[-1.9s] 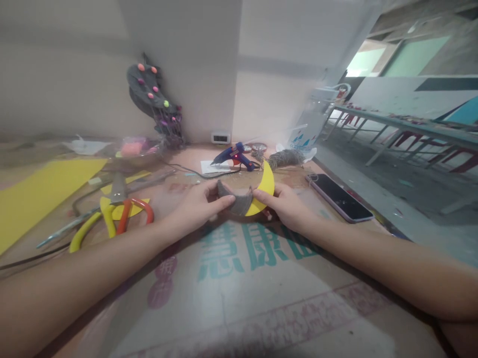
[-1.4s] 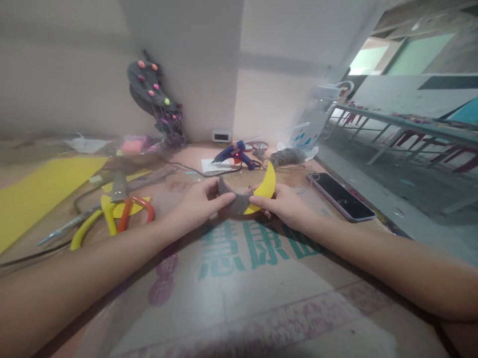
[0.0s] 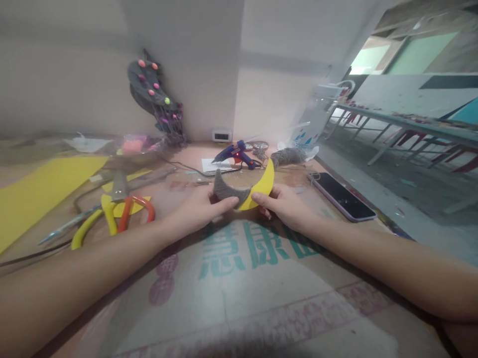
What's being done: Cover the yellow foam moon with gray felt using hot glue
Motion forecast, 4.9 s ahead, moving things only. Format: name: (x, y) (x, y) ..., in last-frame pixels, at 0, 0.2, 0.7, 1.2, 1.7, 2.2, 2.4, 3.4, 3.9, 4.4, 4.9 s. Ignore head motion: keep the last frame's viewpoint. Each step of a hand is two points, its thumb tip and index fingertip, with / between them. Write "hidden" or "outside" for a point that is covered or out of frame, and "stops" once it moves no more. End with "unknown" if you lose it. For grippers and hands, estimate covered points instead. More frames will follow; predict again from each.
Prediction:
yellow crescent moon half covered in gray: (246, 199) (248, 200) (246, 198) (231, 191) (241, 223) (238, 211) (235, 205) (236, 210) stops
small thread snips: (204, 183) (204, 183) (204, 183) (204, 183) (204, 183) (236, 162) (252, 151) (254, 207) (254, 208) (255, 209) (257, 205)
left hand: (238, 200)/(238, 199) (239, 204)/(241, 200) (238, 200)/(238, 197) (229, 182)/(229, 186) (244, 213)/(245, 216) (241, 202)/(237, 208) (238, 196)/(237, 201) (240, 199)/(237, 204) stops
right hand: (250, 195)/(258, 206) (248, 202)/(252, 206) (253, 195)/(252, 195) (251, 213)/(246, 202) (256, 198)/(242, 191) (218, 181)/(213, 180) (259, 156)/(252, 157) (263, 210)/(254, 203) stops

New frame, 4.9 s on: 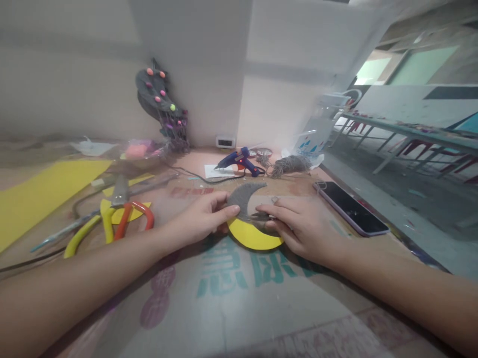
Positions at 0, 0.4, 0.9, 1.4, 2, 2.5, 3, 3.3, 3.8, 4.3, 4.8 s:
small thread snips: (262, 217) (261, 218) (260, 219) (260, 220) (260, 220) (262, 216) (261, 220) (260, 220) (266, 212) (263, 218) (269, 206)

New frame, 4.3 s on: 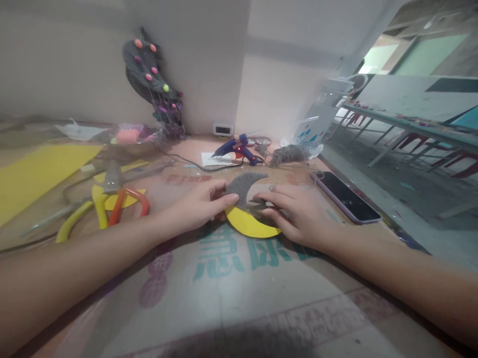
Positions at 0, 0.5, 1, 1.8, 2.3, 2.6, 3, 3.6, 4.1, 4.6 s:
small thread snips: (261, 205) (268, 193) (265, 205) (265, 205) (267, 208) (266, 199) (258, 205) stops
left hand: (241, 197)/(236, 203) (241, 197)/(237, 201) (245, 205)/(237, 207) (245, 204)/(239, 206) (245, 210)/(245, 212) (244, 205)/(240, 208) (242, 202)/(239, 205) (242, 203)/(239, 206) stops
right hand: (265, 210)/(257, 202) (268, 200)/(262, 193) (247, 212)/(250, 217) (249, 212)/(251, 215) (249, 212)/(249, 217) (259, 205)/(251, 199) (263, 208)/(255, 200) stops

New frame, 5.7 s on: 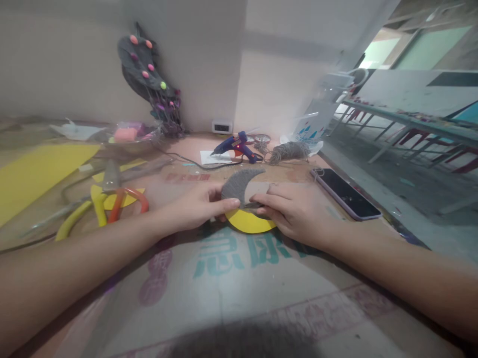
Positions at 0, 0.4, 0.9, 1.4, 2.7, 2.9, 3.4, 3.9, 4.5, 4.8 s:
yellow crescent moon half covered in gray: (236, 207) (236, 207) (236, 206) (236, 208) (237, 208) (239, 210) (239, 210) (239, 209) (242, 213) (241, 222)
small thread snips: (255, 206) (257, 206) (258, 204) (257, 205) (270, 198) (265, 202) (264, 203) (266, 202) (273, 206) (264, 209)
left hand: (242, 203)/(237, 208) (243, 203)/(236, 208) (244, 203)/(237, 209) (243, 204)/(239, 208) (243, 205)/(238, 208) (244, 207)/(243, 209) (244, 207)/(244, 208) (245, 207)/(246, 208) (246, 210)/(258, 197) (242, 211)/(253, 191)
right hand: (259, 208)/(253, 202) (261, 207)/(255, 201) (261, 210)/(255, 201) (259, 209)/(254, 202) (255, 203)/(253, 206) (248, 212)/(247, 214) (249, 209)/(249, 217) (249, 209)/(250, 215) (252, 212)/(245, 211) (248, 214)/(236, 207)

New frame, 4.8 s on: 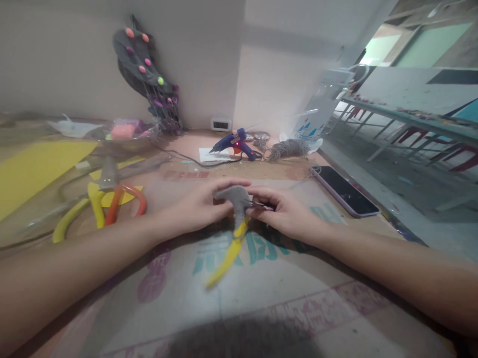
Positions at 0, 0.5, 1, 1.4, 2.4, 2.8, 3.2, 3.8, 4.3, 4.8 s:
yellow crescent moon half covered in gray: (240, 219) (245, 207) (244, 203) (248, 201) (245, 205) (245, 203) (246, 202) (247, 209) (245, 206) (242, 206)
small thread snips: (263, 206) (262, 195) (266, 190) (268, 189) (266, 195) (266, 194) (266, 191) (262, 203) (261, 201) (256, 206)
left hand: (240, 208)/(252, 188) (240, 194)/(228, 208) (241, 195)/(228, 210) (241, 202)/(233, 212) (242, 205)/(235, 213) (239, 199)/(225, 215) (240, 195)/(226, 212) (243, 208)/(237, 212) (241, 204)/(226, 212) (238, 201)/(221, 208)
right hand: (246, 211)/(235, 204) (250, 200)/(257, 209) (252, 197)/(253, 204) (254, 196)/(254, 202) (251, 199)/(254, 209) (251, 199)/(255, 209) (251, 198)/(252, 205) (244, 212)/(248, 210) (246, 210)/(249, 209) (265, 208)/(254, 197)

